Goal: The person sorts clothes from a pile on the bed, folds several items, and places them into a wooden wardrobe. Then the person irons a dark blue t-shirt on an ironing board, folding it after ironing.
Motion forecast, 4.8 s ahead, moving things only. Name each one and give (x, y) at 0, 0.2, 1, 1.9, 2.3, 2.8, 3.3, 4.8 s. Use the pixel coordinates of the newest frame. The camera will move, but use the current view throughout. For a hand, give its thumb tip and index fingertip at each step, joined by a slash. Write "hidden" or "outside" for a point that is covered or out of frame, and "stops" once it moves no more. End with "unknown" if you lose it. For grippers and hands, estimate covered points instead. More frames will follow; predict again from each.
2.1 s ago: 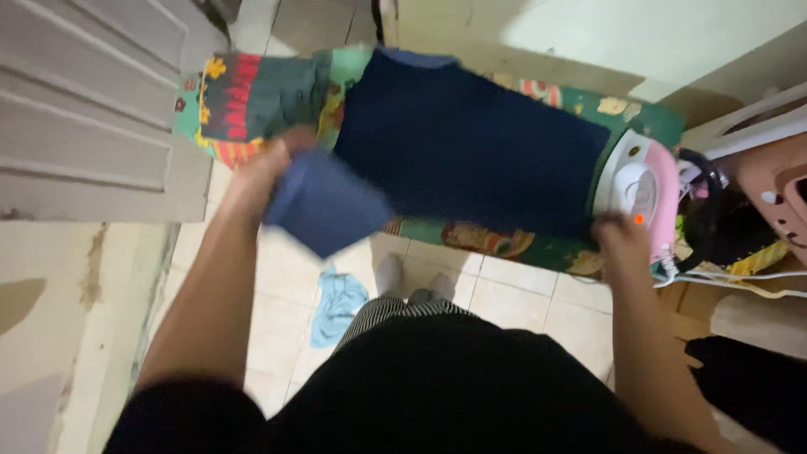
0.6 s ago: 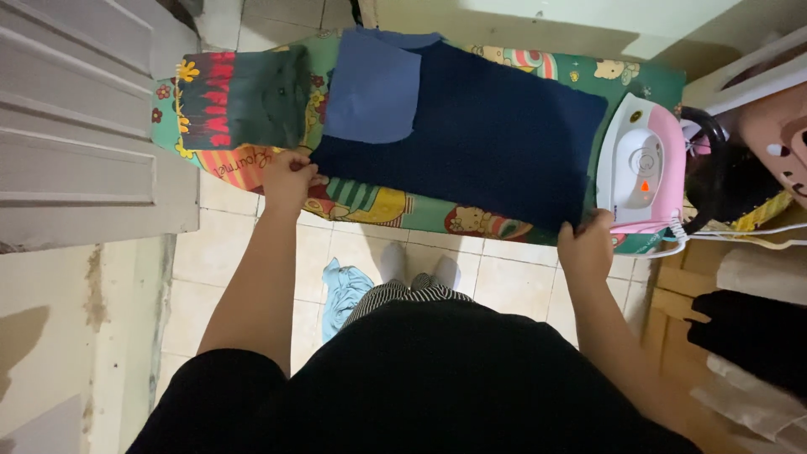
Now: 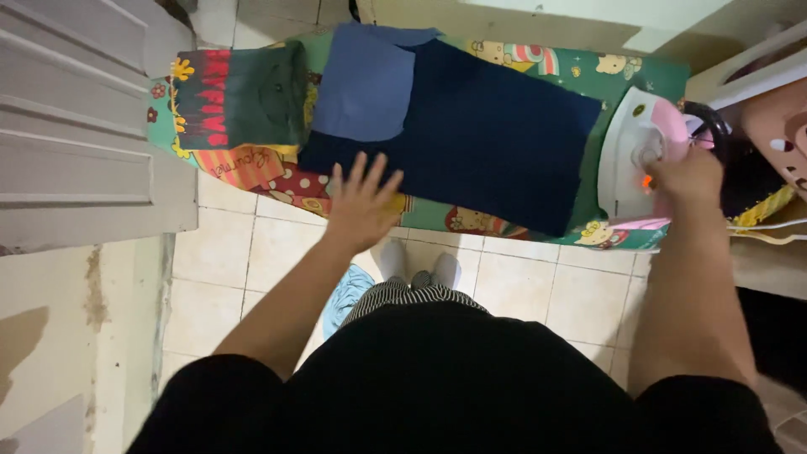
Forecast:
dark blue t-shirt: (454, 129) (454, 129) (439, 118) (466, 138) (478, 129) (452, 124) (452, 124) (443, 125)
pink and white iron: (646, 158) (555, 175) (445, 189) (369, 90) (356, 81) (494, 198) (667, 155) (663, 154)
left hand: (403, 211)/(394, 169) (401, 225)/(399, 181) (306, 171)/(290, 166) (280, 166)/(266, 160) (282, 163)/(268, 159) (336, 168)/(317, 143) (431, 190)/(419, 144) (308, 98)/(305, 57)
right hand: (647, 167)/(667, 167) (565, 180)/(579, 188) (434, 197)/(464, 187) (346, 80)/(385, 88) (331, 62)/(373, 70) (481, 201)/(511, 205) (678, 134)/(701, 155) (373, 161)/(351, 140)

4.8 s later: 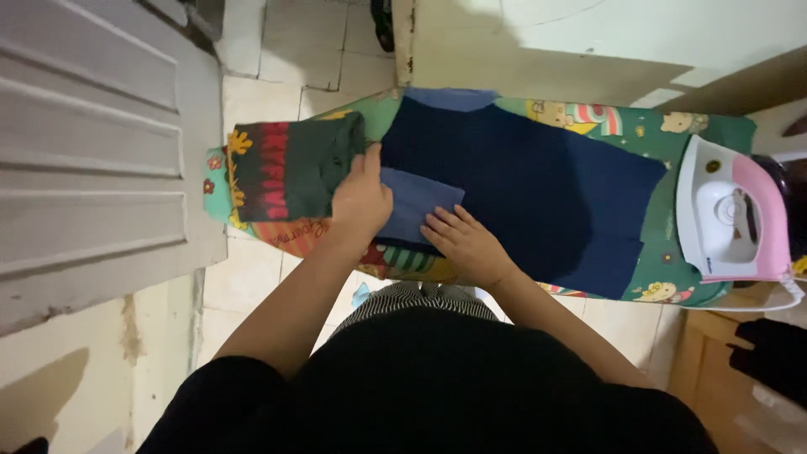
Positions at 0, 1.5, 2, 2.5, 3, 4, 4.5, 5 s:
dark blue t-shirt: (504, 189) (518, 216) (506, 211) (525, 218) (502, 211) (512, 204) stops
left hand: (382, 184)/(379, 142) (406, 219)/(409, 201) (399, 145)/(389, 150) (442, 147)/(427, 125) (595, 230)/(605, 187) (633, 246)/(647, 198) (638, 255)/(661, 207) (630, 249)/(652, 203)
right hand: (445, 241)/(425, 223) (652, 224)/(650, 214) (658, 188)/(660, 189) (660, 228)/(674, 225) (658, 249)/(660, 242) (662, 252)/(663, 236) (686, 209)/(686, 198) (671, 213)/(675, 200)

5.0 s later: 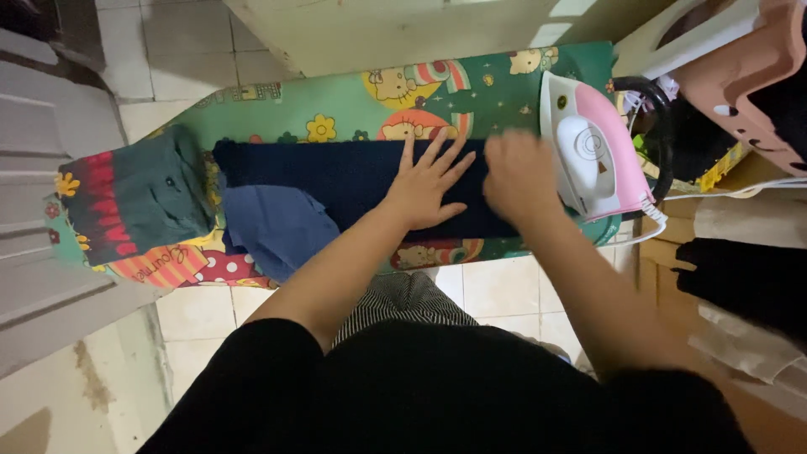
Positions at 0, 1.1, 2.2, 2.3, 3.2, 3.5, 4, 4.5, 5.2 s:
dark blue t-shirt: (361, 187) (347, 206) (348, 223) (342, 225) (326, 208) (315, 221) (360, 198) (357, 201) (327, 207)
pink and white iron: (590, 149) (436, 162) (365, 171) (342, 173) (455, 174) (485, 163) (294, 249) (282, 251) (359, 269)
left hand: (467, 209)/(476, 157) (299, 173)/(285, 136) (205, 157)/(205, 159) (202, 156)/(200, 157) (274, 260)/(260, 221) (259, 294)/(218, 283) (248, 289)/(246, 290) (253, 301)/(251, 297) (236, 317)/(234, 317)
right hand: (496, 164)/(498, 150) (396, 182)/(434, 153) (311, 198)/(335, 172) (284, 199)/(319, 170) (395, 188)/(443, 168) (431, 173)/(477, 174) (245, 290)/(280, 267) (215, 297)/(251, 280) (295, 300)/(339, 293)

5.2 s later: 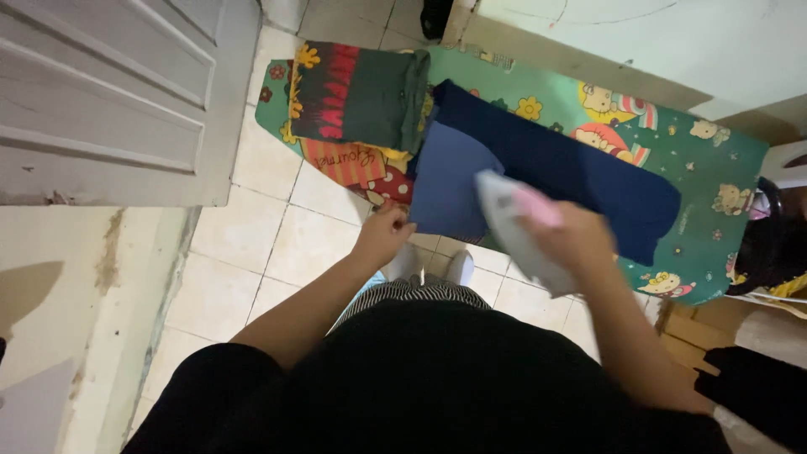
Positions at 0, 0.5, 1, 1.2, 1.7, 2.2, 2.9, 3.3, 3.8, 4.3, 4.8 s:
dark blue t-shirt: (536, 164) (549, 170) (554, 167) (554, 167) (542, 170) (545, 169) (550, 172) (548, 168) (565, 171) stops
pink and white iron: (527, 230) (712, 232) (523, 210) (518, 213) (509, 228) (511, 217) (476, 178) (539, 232) (742, 231) stops
left hand: (412, 225)/(404, 225) (462, 187)/(457, 193) (447, 203)/(442, 179) (437, 190)/(426, 174) (423, 181)/(412, 190) (417, 185)/(410, 187) (419, 190)/(411, 190) (417, 180)/(409, 177) (423, 200)/(459, 186) (449, 177)/(444, 175) (456, 137)/(457, 107)
right hand: (528, 219)/(553, 232) (731, 201)/(741, 232) (521, 214)/(549, 212) (514, 215)/(541, 218) (504, 228)/(533, 235) (504, 220)/(532, 229) (473, 176)/(498, 184) (552, 221)/(572, 235) (757, 204)/(784, 222) (504, 203)/(503, 201) (517, 174)/(519, 146)

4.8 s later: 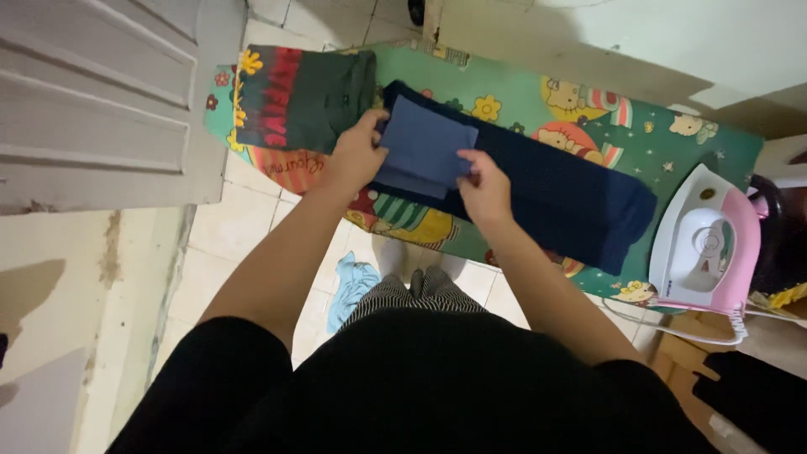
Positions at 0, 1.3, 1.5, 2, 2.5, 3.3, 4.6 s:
dark blue t-shirt: (514, 179) (507, 178) (476, 167) (441, 155) (534, 186) stops
pink and white iron: (704, 245) (704, 245) (704, 245) (704, 245) (704, 245) (560, 177) (639, 210)
left hand: (387, 147)/(387, 116) (463, 215)/(467, 162) (407, 116)/(449, 118) (407, 122)/(393, 86) (480, 160)/(470, 122) (473, 189)/(477, 147) (513, 208)/(526, 160)
right hand: (460, 182)/(460, 154) (595, 204)/(634, 202) (506, 209)/(542, 135) (486, 179)/(505, 179) (648, 210)/(694, 203) (558, 152)/(569, 159) (630, 189)/(637, 212)

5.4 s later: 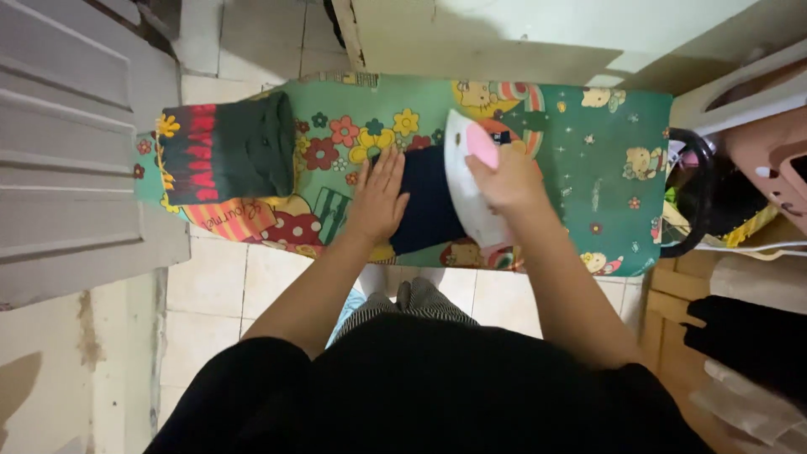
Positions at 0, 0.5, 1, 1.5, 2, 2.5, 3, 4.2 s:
dark blue t-shirt: (435, 195) (435, 195) (447, 170) (421, 160) (429, 162) (418, 169) (422, 166) (430, 169)
pink and white iron: (479, 177) (589, 172) (587, 181) (587, 181) (578, 172) (406, 133) (437, 124) (426, 140)
left hand: (409, 190)/(403, 153) (407, 199)/(401, 161) (394, 199)/(382, 159) (365, 173)/(358, 162) (387, 215)/(376, 211) stops
right hand: (471, 159)/(488, 173) (577, 152)/(619, 139) (489, 152)/(503, 136) (423, 245)/(412, 214) (588, 168)/(614, 167) (386, 130)/(426, 121) (420, 122)/(449, 117) (404, 143)/(443, 136)

